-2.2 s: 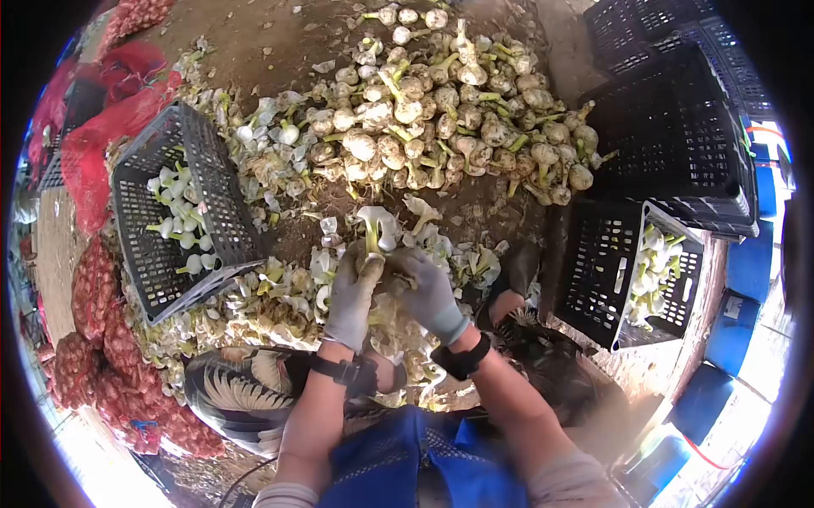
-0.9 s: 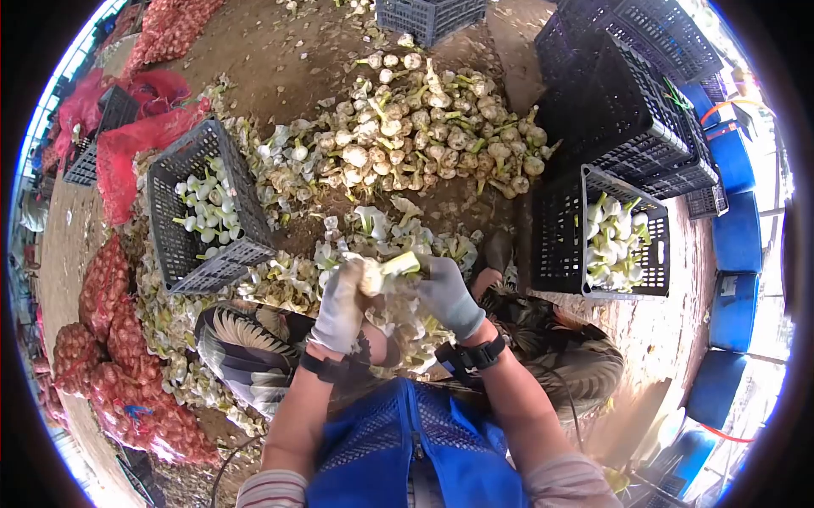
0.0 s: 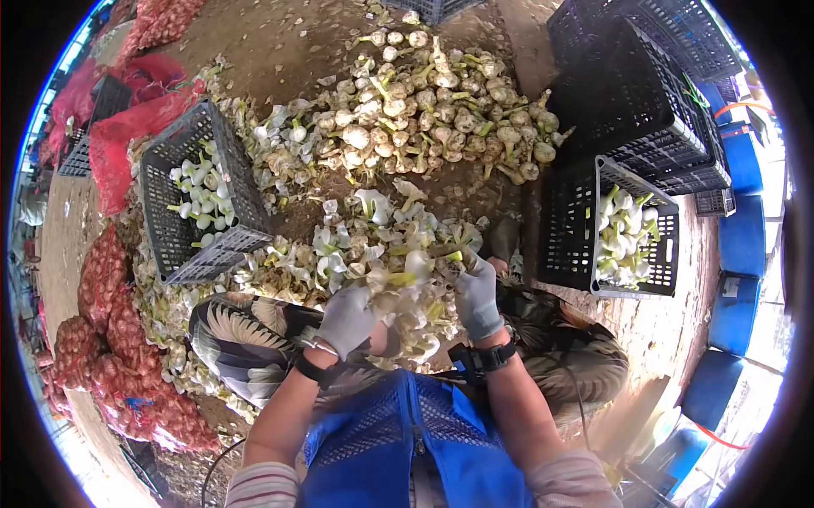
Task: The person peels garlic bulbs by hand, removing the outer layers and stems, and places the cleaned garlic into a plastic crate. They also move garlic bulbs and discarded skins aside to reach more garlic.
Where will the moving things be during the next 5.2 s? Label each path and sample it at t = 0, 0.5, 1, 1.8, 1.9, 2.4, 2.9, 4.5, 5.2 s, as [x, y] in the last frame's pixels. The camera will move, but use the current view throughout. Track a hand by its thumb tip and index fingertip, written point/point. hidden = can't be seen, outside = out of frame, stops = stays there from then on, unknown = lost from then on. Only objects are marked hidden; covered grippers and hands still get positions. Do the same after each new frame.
garlic bulb with green stem: [380, 283] [413, 275] [429, 264] hidden hidden hidden hidden hidden hidden
garlic bulb with short stem: hidden hidden hidden hidden hidden [437, 176] [428, 211] [388, 270] [407, 269]
left hand: [390, 298]/[379, 291] [406, 274]/[406, 277] [414, 284]/[402, 281] [398, 240]/[396, 248] [400, 236]/[398, 248] [385, 239]/[389, 236] [403, 230]/[391, 214] [388, 273]/[378, 245] [409, 280]/[401, 248]
right hand: [440, 262]/[437, 249] [450, 252]/[441, 251] [458, 246]/[440, 250] [466, 123]/[477, 115] [468, 126]/[474, 117] [457, 181]/[457, 157] [428, 205]/[431, 204] [413, 279]/[406, 252] [426, 269]/[426, 247]

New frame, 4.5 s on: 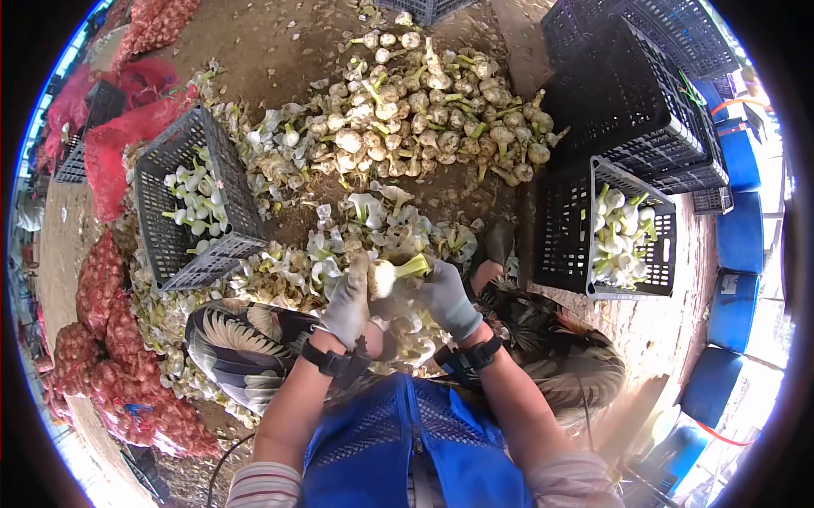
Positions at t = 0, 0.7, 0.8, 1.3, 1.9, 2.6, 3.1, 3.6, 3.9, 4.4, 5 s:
garlic bulb with short stem: [380, 277] [398, 276] [399, 279] [444, 256] [410, 271] [415, 285] [434, 270] [636, 241] hidden hidden hidden
large garlic bulb with thick green stem: hidden hidden hidden hidden hidden hidden hidden hidden [449, 140] [398, 208] [373, 255]
small dirty garlic bulb: hidden hidden hidden hidden hidden hidden hidden hidden hidden [442, 179] [445, 199]
left hand: [379, 280]/[371, 251] [400, 287]/[392, 255] [387, 280]/[382, 255] [364, 279]/[361, 258] [387, 283]/[398, 260] [382, 298]/[385, 297] [375, 283]/[401, 287] [404, 280]/[402, 275] [394, 254]/[393, 247] [385, 221]/[385, 215] [383, 266]/[371, 231]
right hand: [405, 286]/[397, 258] [417, 276]/[418, 253] [417, 279]/[414, 262] [465, 247]/[450, 244] [432, 270]/[429, 261] [435, 280]/[424, 266] [445, 268]/[427, 254] [566, 215]/[552, 192] [453, 145]/[461, 130] [409, 222]/[402, 189] [421, 256]/[411, 240]

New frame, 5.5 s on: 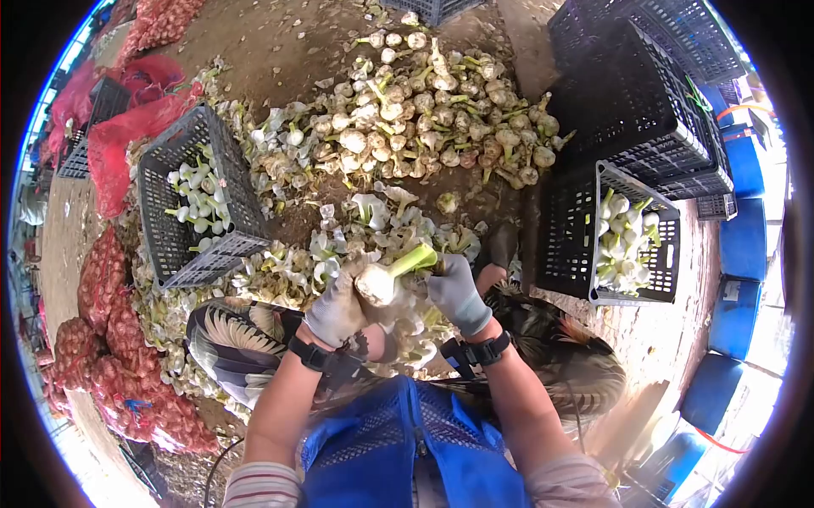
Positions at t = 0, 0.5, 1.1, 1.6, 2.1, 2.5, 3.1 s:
large garlic bulb with thick green stem: [376, 283] [403, 300] [449, 271] [414, 290] [428, 282] [627, 233] hidden
small dirty garlic bulb: [448, 202] [448, 202] [448, 202] [448, 202] [448, 202] [448, 202] [400, 235]
left hand: [371, 276]/[391, 271] [395, 282]/[420, 299] [357, 309]/[357, 297] [404, 296]/[406, 302] [425, 292]/[426, 293] [408, 300]/[403, 293] [410, 251]/[389, 217]
right hand: [417, 280]/[406, 268] [436, 285]/[433, 253] [474, 257]/[469, 252] [445, 277]/[439, 271] [456, 268]/[446, 258] [585, 235]/[575, 215] [425, 213]/[421, 208]

